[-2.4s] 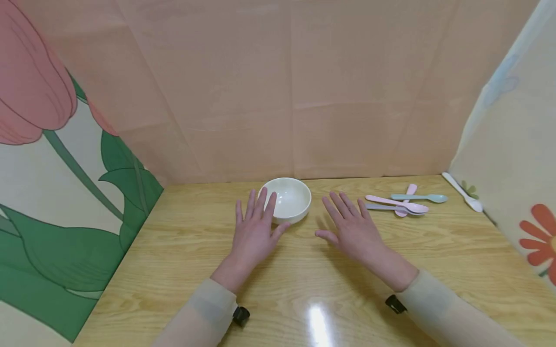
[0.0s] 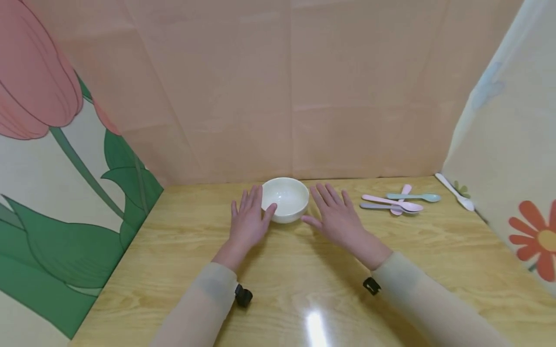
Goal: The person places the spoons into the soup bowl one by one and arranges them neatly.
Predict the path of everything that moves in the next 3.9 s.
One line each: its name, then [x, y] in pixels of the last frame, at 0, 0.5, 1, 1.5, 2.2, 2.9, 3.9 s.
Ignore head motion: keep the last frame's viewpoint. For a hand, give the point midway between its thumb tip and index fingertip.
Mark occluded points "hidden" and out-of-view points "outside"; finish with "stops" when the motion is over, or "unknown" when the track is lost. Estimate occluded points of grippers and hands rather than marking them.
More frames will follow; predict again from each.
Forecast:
white soup bowl: [284, 200] [285, 200] [285, 202] [288, 206] [291, 210] stops
right hand: [318, 204] [313, 207] [313, 209] [318, 214] [321, 220] [339, 206] [397, 178]

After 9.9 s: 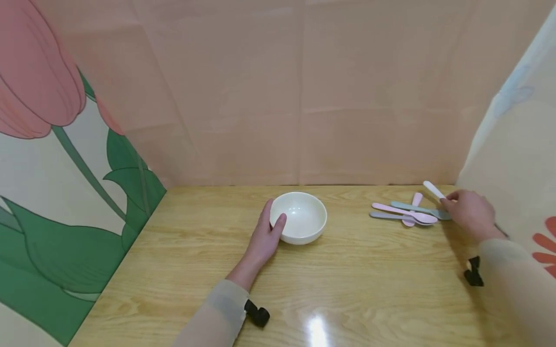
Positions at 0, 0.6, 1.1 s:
white plastic spoon: [443, 199] [439, 193] [430, 185]
right hand: [459, 202] [453, 194] [439, 187]

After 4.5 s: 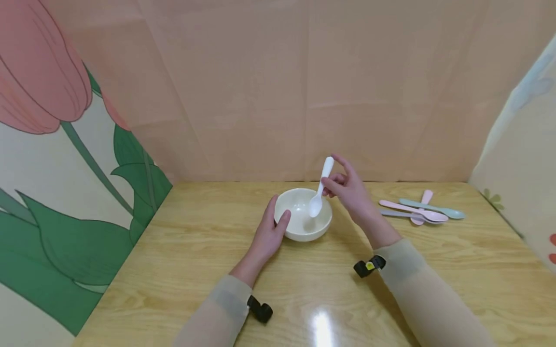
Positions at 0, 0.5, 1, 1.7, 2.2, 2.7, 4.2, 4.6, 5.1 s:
white plastic spoon: [321, 187] [311, 197] [305, 204] [302, 207] stops
right hand: [338, 166] [324, 178] [316, 186] [312, 189] [310, 191] [310, 193] [319, 189] [332, 185] [354, 181]

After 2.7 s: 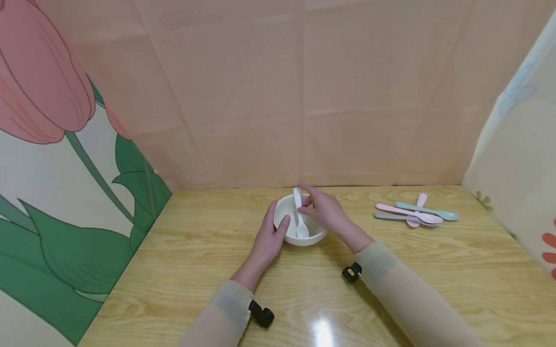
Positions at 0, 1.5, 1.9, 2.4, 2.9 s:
right hand: [308, 198] [317, 193] [329, 189] [351, 185] [374, 183]

